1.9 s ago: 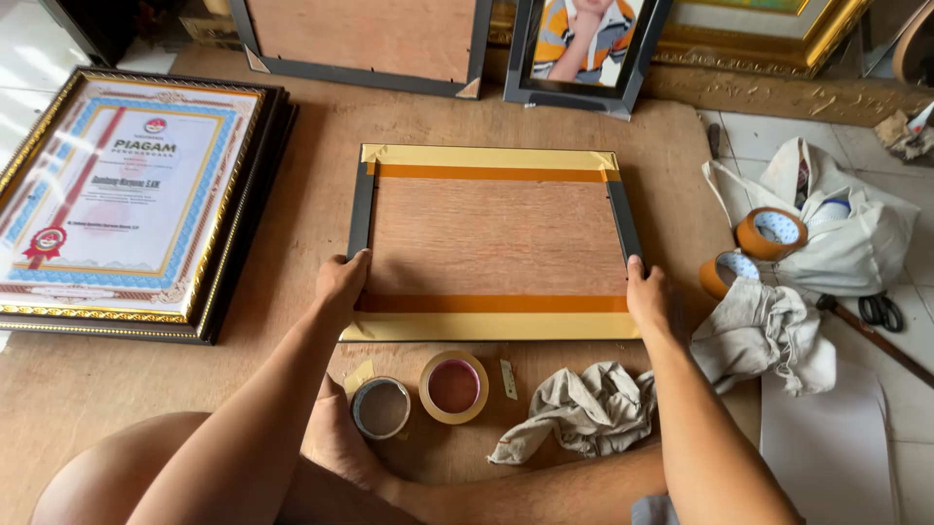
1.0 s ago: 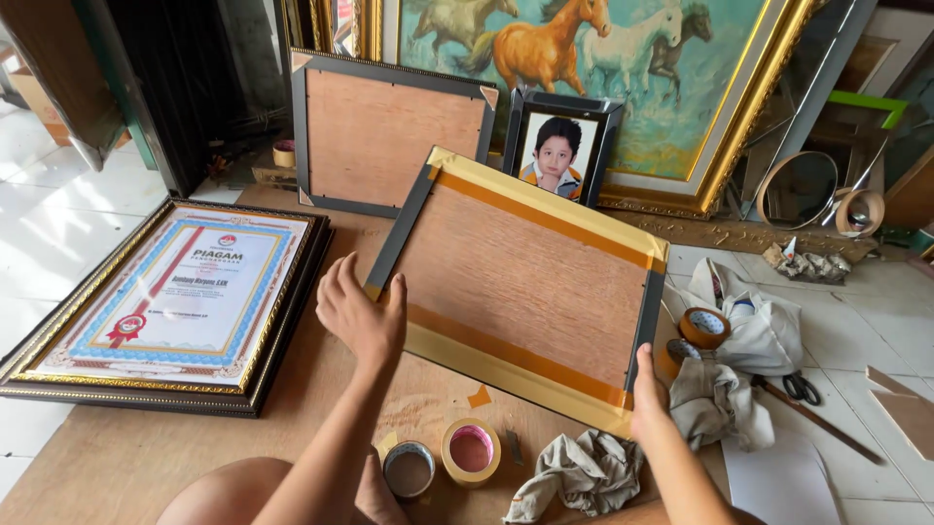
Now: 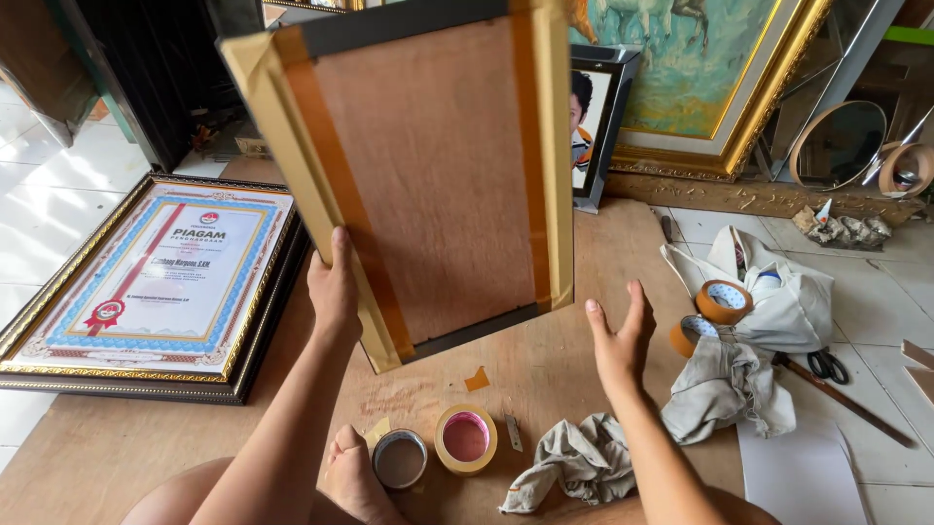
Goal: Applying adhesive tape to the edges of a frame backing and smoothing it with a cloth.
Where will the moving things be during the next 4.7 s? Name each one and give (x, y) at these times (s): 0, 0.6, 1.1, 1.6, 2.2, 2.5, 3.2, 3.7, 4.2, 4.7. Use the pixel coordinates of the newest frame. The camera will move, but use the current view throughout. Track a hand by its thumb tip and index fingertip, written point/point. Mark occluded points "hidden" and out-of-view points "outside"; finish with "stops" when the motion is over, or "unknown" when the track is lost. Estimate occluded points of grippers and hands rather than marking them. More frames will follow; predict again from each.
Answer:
black picture frame with taped plywood backing: (426, 190) (507, 230) (490, 272) (496, 287) stops
thin roll of brown tape: (398, 459) (398, 459) (398, 459) (398, 459) (404, 454) (426, 403) (498, 359) (480, 356) stops
left hand: (343, 224)/(345, 242) (412, 287)/(387, 287) (422, 309)/(393, 307) (439, 338)/(413, 319) (400, 443)/(411, 414) (425, 376)/(431, 368) (472, 351)/(478, 347) (496, 384)/(488, 364) stops
right hand: (592, 302)/(636, 282) (610, 309)/(610, 313) (596, 317)/(596, 312) (602, 311)/(606, 305) (422, 419)/(418, 376) (449, 415)/(448, 402) (484, 392)/(507, 327) (496, 374)/(495, 351) (493, 379)/(508, 374) (499, 378)/(511, 385)

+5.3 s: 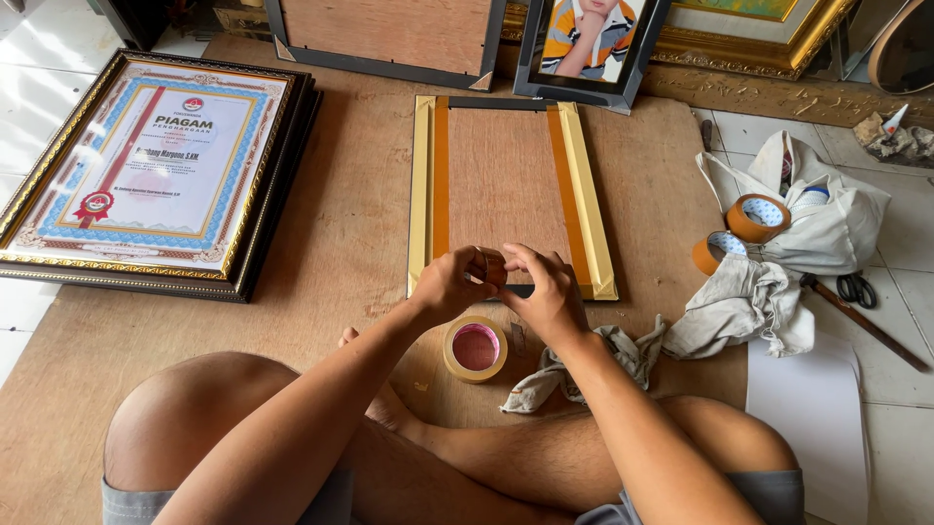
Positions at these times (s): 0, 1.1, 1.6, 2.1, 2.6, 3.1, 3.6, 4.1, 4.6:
left hand: (498, 292)/(489, 275) (497, 293)/(489, 276) (496, 295)/(488, 277) (497, 296)/(492, 279) (500, 302)/(493, 285) (492, 309)/(496, 293) (487, 309)/(497, 297) (494, 293)/(502, 281) (506, 283)/(515, 271)
right hand: (497, 286)/(506, 245) (497, 294)/(507, 274) (491, 288)/(505, 246) (492, 299)/(490, 262) (489, 303)/(494, 279) (507, 286)/(495, 271) (501, 292)/(500, 290) (506, 286)/(507, 282) (513, 268)/(516, 261)

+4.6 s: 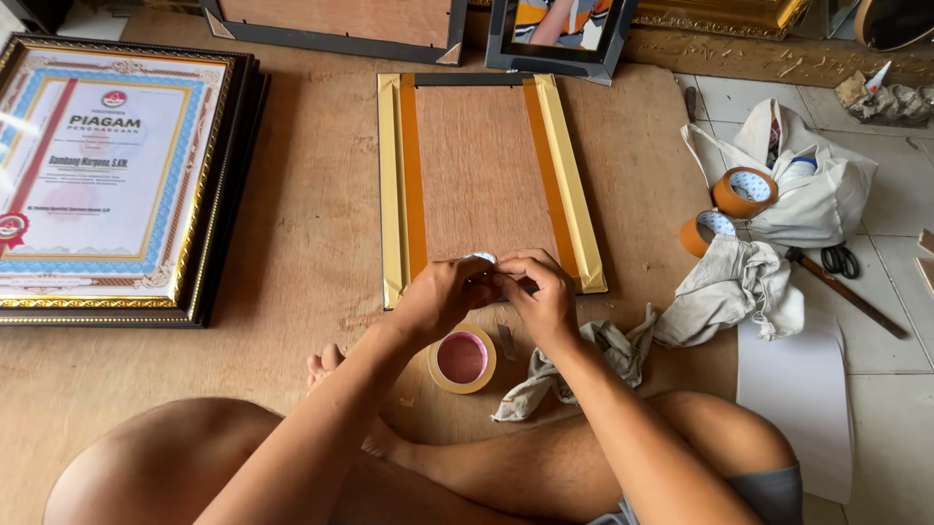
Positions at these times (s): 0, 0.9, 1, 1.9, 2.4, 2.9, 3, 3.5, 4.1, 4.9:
thin roll of brown tape: (480, 273) (477, 267) (477, 267) (404, 263) (361, 272) (356, 284) stops
left hand: (489, 290)/(498, 275) (483, 269)/(470, 277) (483, 266)/(473, 275) (399, 265)/(407, 248) (367, 290)/(365, 252) (385, 289)/(371, 258) (387, 294)/(370, 262) (390, 285)/(373, 260) stops
right hand: (495, 272)/(498, 265) (523, 247)/(521, 246) (522, 249)/(522, 244) (567, 251)/(585, 230) (592, 259)/(604, 241) (577, 263)/(599, 234) (575, 263)/(599, 234) (574, 260)/(602, 228) (573, 262)/(601, 227) (577, 264)/(606, 238)

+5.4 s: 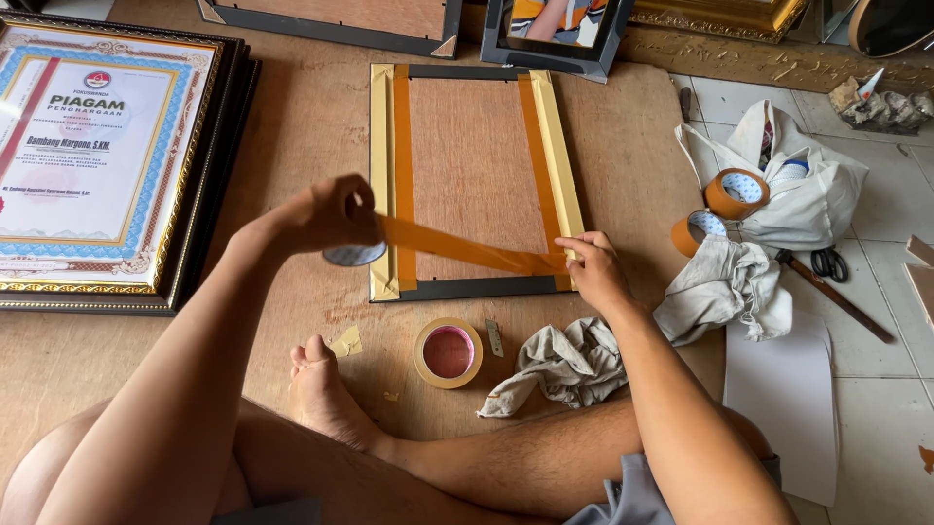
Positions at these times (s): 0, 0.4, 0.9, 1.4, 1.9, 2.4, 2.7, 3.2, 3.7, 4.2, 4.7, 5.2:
thin roll of brown tape: (353, 238) (389, 212) (340, 260) (353, 268) (362, 271) (363, 271) (362, 272) (364, 272) stops
crumpled grey cloth: (563, 365) (563, 365) (563, 365) (563, 365) (563, 365) (563, 365) (563, 365) (563, 365) (567, 329) (550, 330) (556, 320) (554, 319)
left hand: (384, 239)/(367, 211) (429, 207)/(416, 173) (373, 264)/(358, 234) (377, 269)/(362, 249) (372, 274)/(366, 252) (372, 277)/(363, 250) (373, 276)/(365, 248) (373, 281)/(363, 258) (374, 279)/(366, 263) stops
right hand: (569, 263)/(557, 240) (569, 262)/(553, 244) (574, 258)/(556, 240) (575, 260)/(557, 242) (574, 258)/(557, 242) (576, 260)/(558, 243) (575, 260)/(558, 243) (541, 315)/(561, 313) (586, 266)/(587, 256) (507, 295)/(508, 282) (478, 316)/(478, 280) (516, 318)/(500, 274)

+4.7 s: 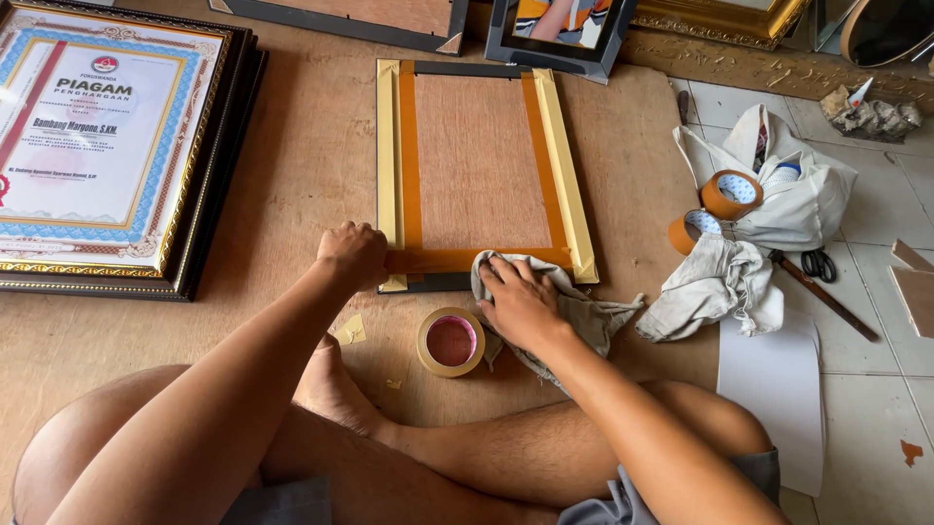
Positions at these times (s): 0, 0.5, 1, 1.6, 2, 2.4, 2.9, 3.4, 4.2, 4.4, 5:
crumpled grey cloth: (558, 312) (555, 311) (563, 304) (577, 309) (578, 309) (557, 305) (509, 286) (576, 307) (506, 282) (509, 279) (502, 283)
left hand: (382, 268)/(371, 255) (382, 269)/(371, 258) (384, 262)/(371, 257) (389, 260)/(372, 256) (388, 260)/(372, 256) (390, 262)/(376, 255) (384, 259)/(377, 254) (381, 258)/(376, 253) (381, 260)/(378, 253) (380, 259)/(380, 252) (411, 258)/(403, 240)
right hand: (481, 307)/(481, 272) (518, 310)/(503, 267) (542, 300)/(530, 260) (568, 285)/(574, 250) (569, 284)/(570, 249) (505, 302)/(498, 267) (442, 282)/(423, 287) (572, 287)/(565, 256) (442, 288)/(419, 288) (428, 271)/(417, 275) (455, 280)/(416, 273)

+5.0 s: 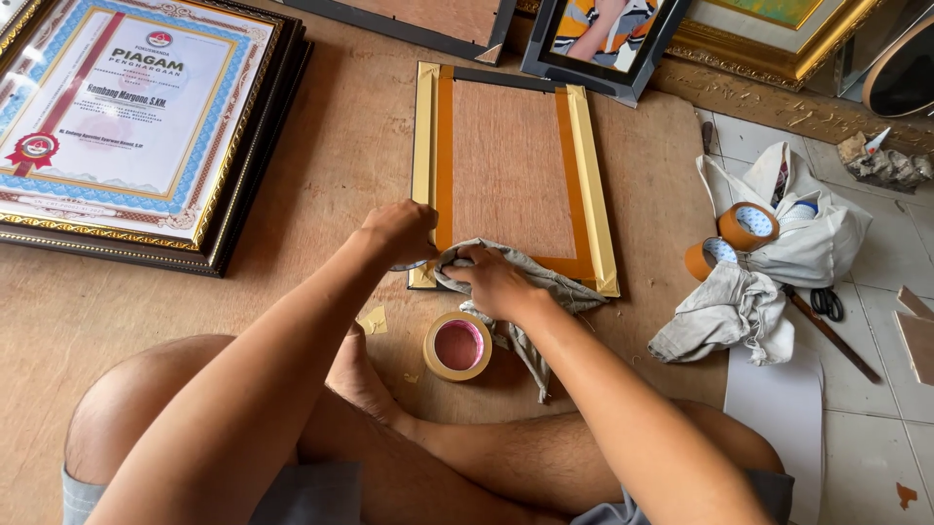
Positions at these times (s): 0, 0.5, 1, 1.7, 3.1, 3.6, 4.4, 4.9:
crumpled grey cloth: (525, 289) (531, 286) (533, 288) (537, 291) (600, 314) stops
small cutter blade: hidden hidden hidden hidden (473, 260) (447, 252) stops
left hand: (438, 256)/(432, 238) (432, 259)/(435, 238) (417, 257)/(422, 246) (428, 264)/(418, 251) (437, 256)/(445, 222) stops
right hand: (481, 281)/(442, 272) (469, 279)/(435, 259) (481, 285)/(450, 272) (497, 304)/(459, 279) (468, 260)/(478, 253) (443, 256)/(448, 249) stops

